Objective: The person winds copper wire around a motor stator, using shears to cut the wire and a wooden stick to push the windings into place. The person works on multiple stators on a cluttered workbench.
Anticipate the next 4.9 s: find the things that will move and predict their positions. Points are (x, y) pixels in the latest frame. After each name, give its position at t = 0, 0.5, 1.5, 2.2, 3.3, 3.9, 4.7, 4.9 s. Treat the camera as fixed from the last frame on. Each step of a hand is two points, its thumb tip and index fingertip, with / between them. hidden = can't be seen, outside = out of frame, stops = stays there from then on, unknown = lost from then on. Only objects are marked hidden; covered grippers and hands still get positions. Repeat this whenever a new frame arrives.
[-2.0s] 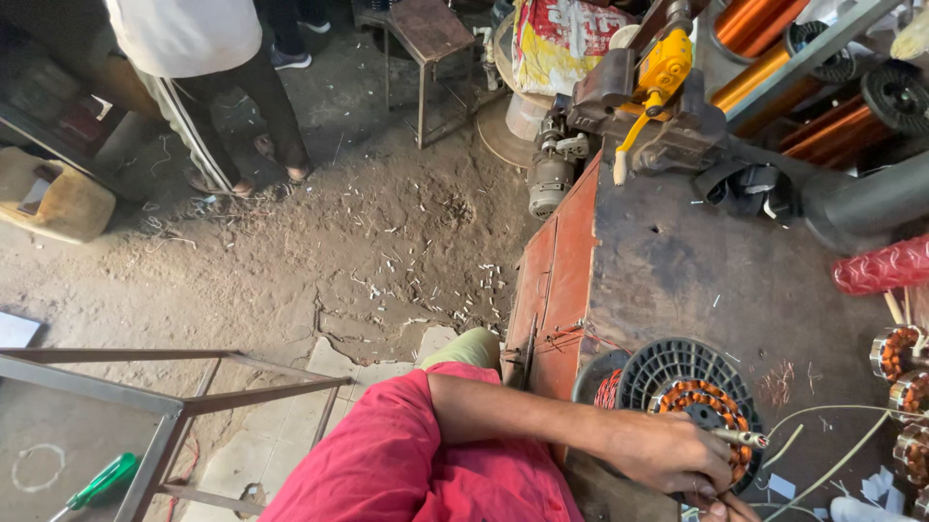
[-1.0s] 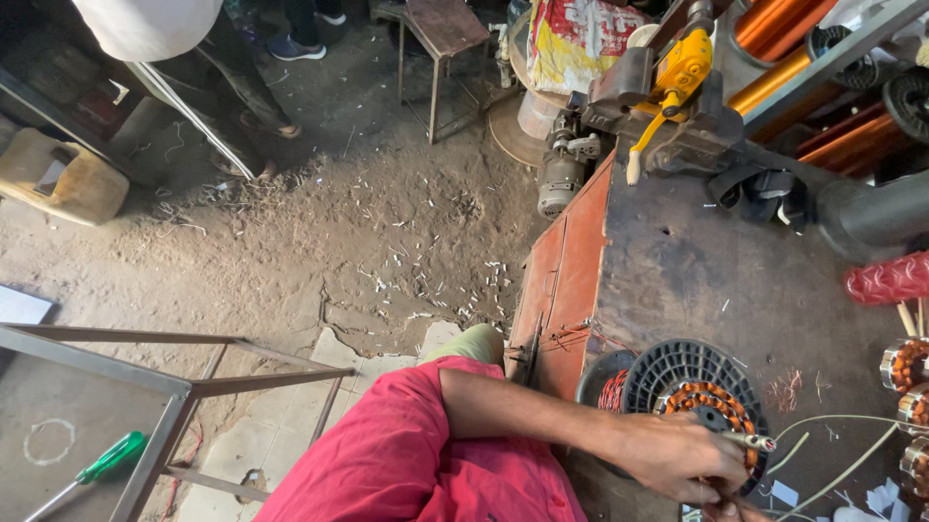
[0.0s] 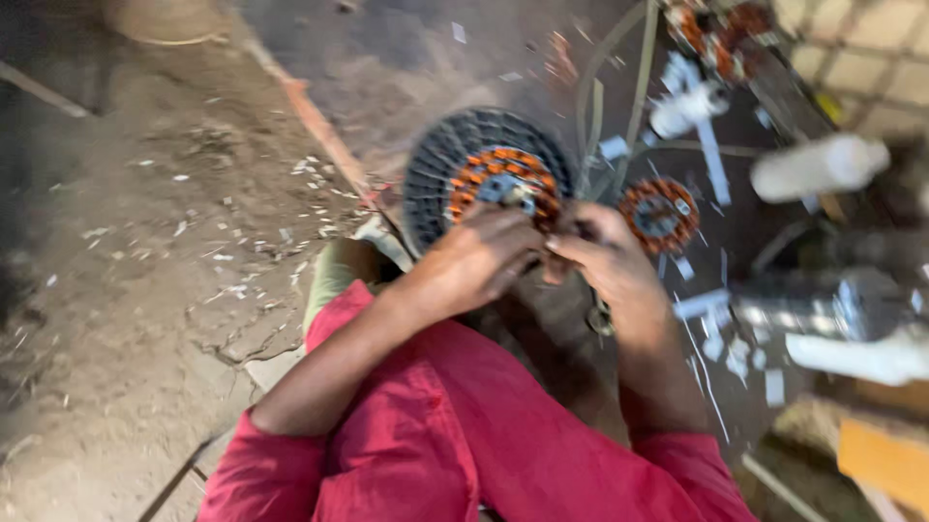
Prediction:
copper-wound stator with shaft and sleeved leads: (502, 196) (521, 190) (508, 197) (505, 196) stops
right hand: (558, 241)/(562, 241) (552, 240)/(556, 244) (536, 280)/(545, 280) (555, 242)/(551, 248) (552, 267)/(555, 267) (573, 268)/(587, 248) (560, 267)/(558, 264) (543, 265)/(550, 261)

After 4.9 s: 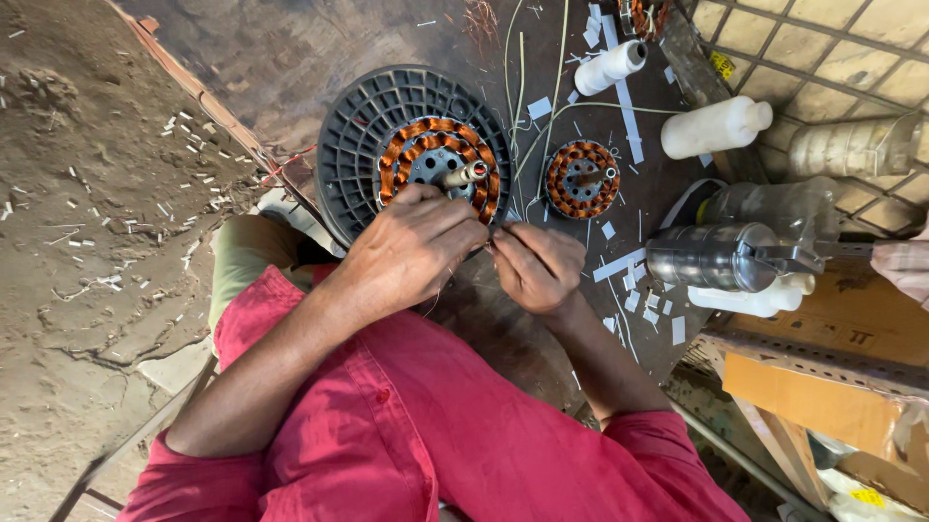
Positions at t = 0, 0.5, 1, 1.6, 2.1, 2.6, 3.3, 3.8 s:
right hand: (491, 240)/(498, 235) (510, 239)/(507, 231) (486, 250)/(485, 245) (478, 250)/(478, 244) (476, 257)/(485, 250) (479, 254)/(494, 245) (481, 252)/(495, 242) (490, 244)/(502, 233)

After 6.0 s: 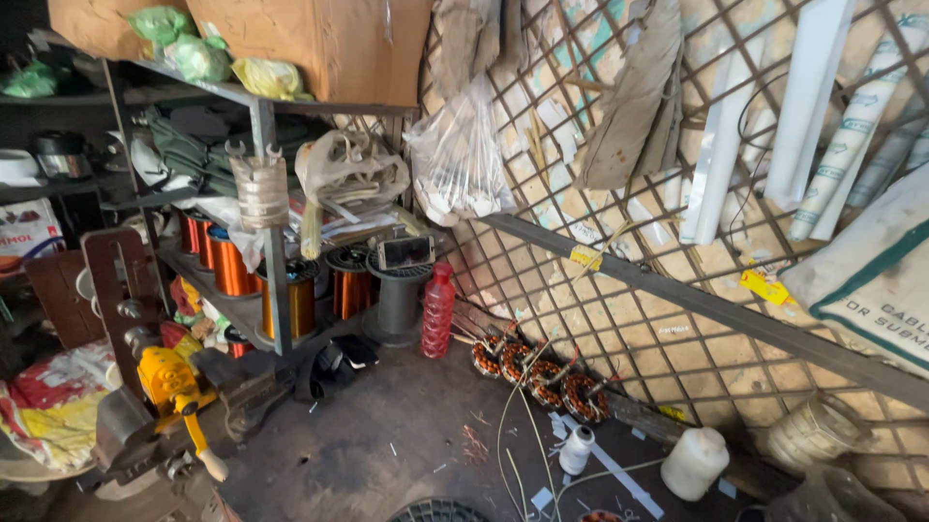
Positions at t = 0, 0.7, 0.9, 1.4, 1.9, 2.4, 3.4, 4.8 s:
right hand: (505, 491)/(503, 503) outside outside outside outside outside outside outside

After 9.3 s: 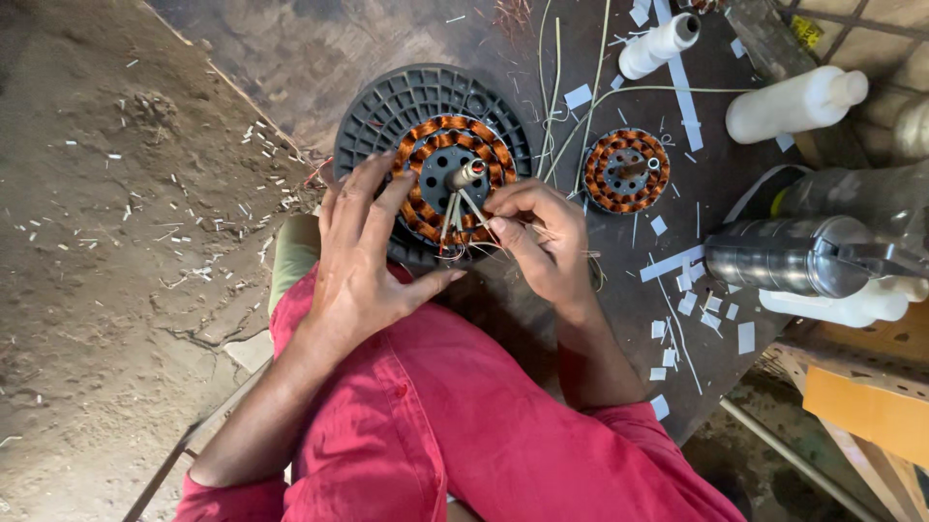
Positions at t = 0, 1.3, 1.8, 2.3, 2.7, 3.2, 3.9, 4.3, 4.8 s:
thin copper lead wire: (489, 229) (459, 246) (489, 239) (497, 235) (501, 256) (500, 241) (499, 242) (497, 236) (495, 245)
left hand: (454, 277)/(408, 174) (450, 260)/(424, 190) (475, 256)/(482, 226) (480, 248)/(491, 228) (479, 248)/(479, 235) (482, 248)/(488, 234) stops
right hand: (495, 221)/(501, 215) (465, 249)/(470, 237) (497, 243)/(501, 231) (504, 233)/(511, 230) (527, 232)/(528, 231) (509, 248)/(518, 234) (512, 242)/(515, 240) (504, 229)/(509, 227) (503, 252)/(504, 247)

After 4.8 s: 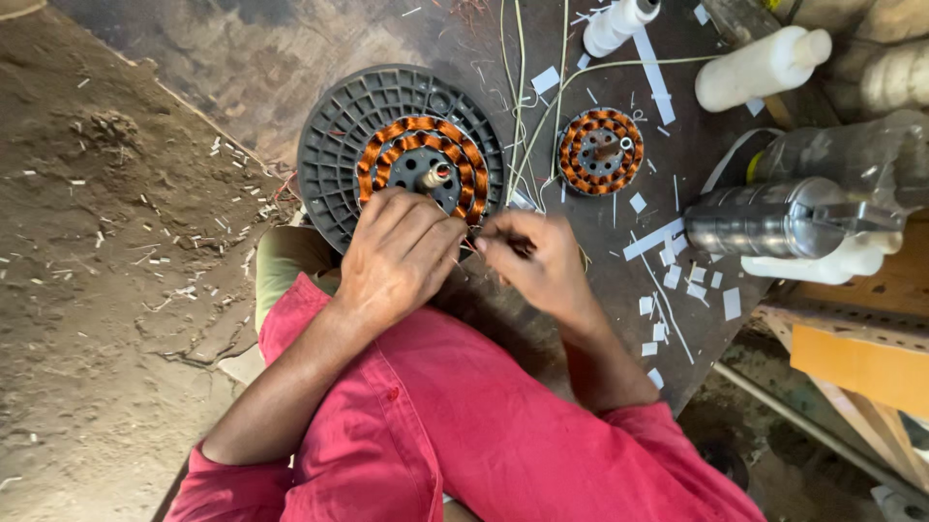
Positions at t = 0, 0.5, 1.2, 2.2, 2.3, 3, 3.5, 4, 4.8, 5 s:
copper-wound stator with shaft and sleeved leads: (422, 177) (426, 189) (417, 185) (421, 195) (421, 192) (422, 193) (417, 194) stops
thin copper lead wire: (470, 236) (478, 233) (471, 258) (478, 246) (476, 241) (479, 245) (472, 246) (465, 245) (466, 247) (464, 231)
left hand: (459, 241)/(462, 222) (461, 256)/(464, 236) (452, 250)/(460, 230) (457, 264)/(459, 245) (458, 261)/(460, 242) (458, 261)/(464, 245) (423, 252)/(425, 249) (442, 252)/(449, 227) (455, 248)/(452, 232) (451, 250)/(447, 234)
right hand: (479, 242)/(480, 238) (494, 228)/(500, 220) (522, 241)/(524, 244) (497, 239)/(490, 238) (490, 240)/(489, 235) (500, 245)/(491, 246) (492, 242)/(490, 240) (478, 242)/(481, 235) (467, 261)/(470, 233) (474, 235)/(472, 228)

